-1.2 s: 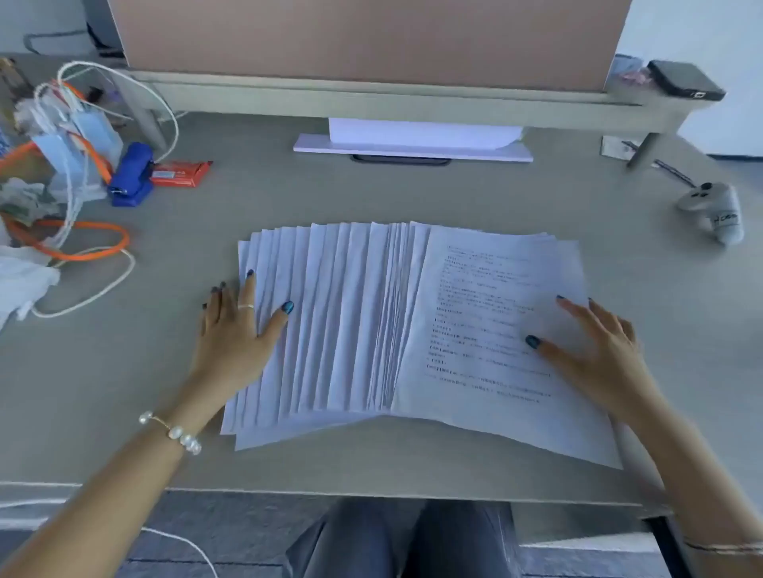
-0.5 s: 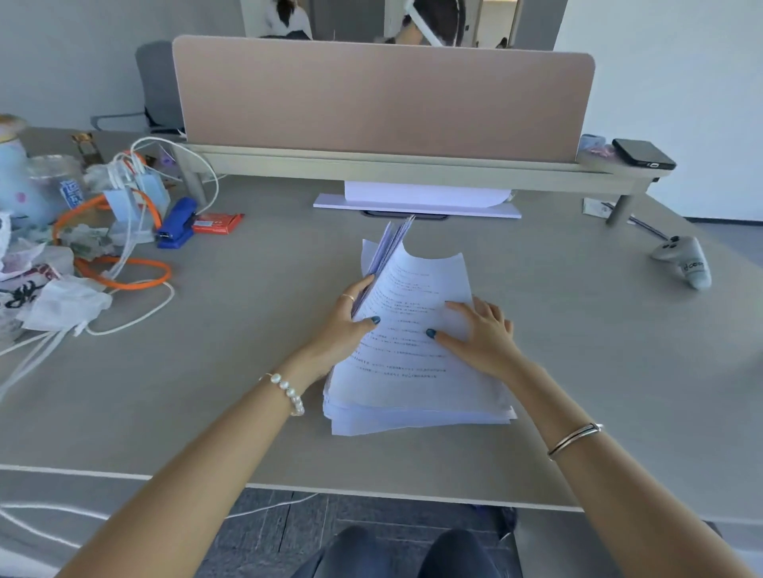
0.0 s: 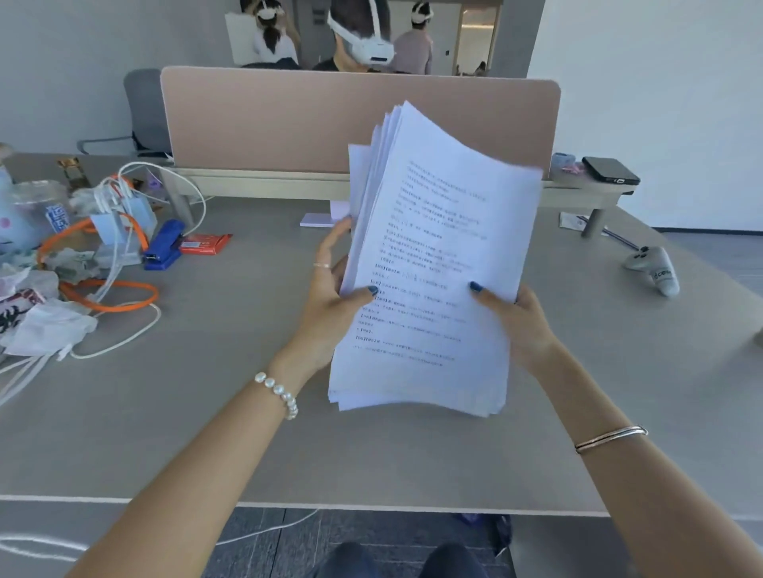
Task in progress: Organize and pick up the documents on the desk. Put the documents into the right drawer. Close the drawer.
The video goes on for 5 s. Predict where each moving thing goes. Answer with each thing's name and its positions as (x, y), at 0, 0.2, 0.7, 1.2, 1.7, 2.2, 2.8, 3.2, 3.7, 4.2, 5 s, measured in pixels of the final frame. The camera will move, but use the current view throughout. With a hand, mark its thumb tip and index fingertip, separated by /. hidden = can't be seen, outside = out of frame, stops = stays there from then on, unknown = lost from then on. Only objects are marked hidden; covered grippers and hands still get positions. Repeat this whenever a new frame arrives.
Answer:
stack of printed documents: (429, 265) (453, 181) (494, 252) outside outside outside outside outside outside stops
left hand: (374, 294)/(351, 222) (396, 235)/(352, 167) (445, 301)/(442, 292) outside outside outside outside outside outside outside outside
right hand: (472, 287)/(466, 278) (500, 226)/(513, 204) (543, 310)/(544, 295) outside outside outside outside outside outside outside outside

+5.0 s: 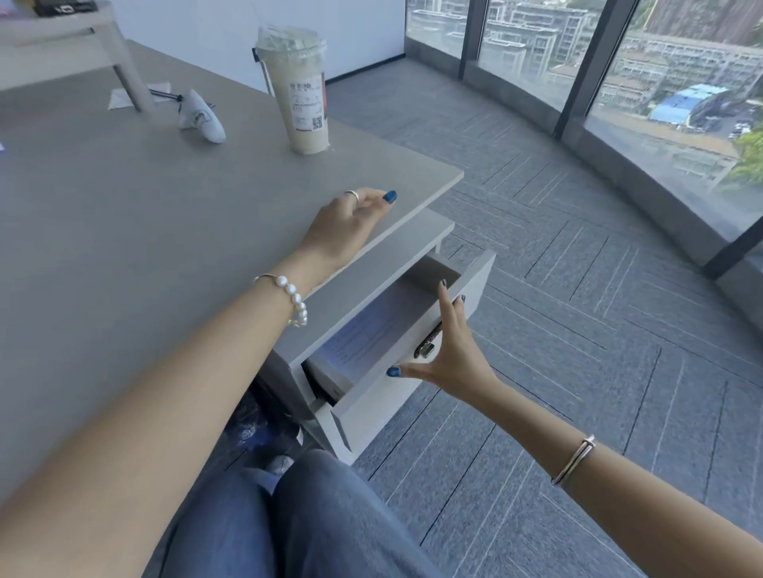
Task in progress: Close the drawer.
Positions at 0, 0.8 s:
light gray desk drawer: (393, 346) (377, 318)
right hand: (389, 366)/(442, 279) (341, 331)/(398, 254)

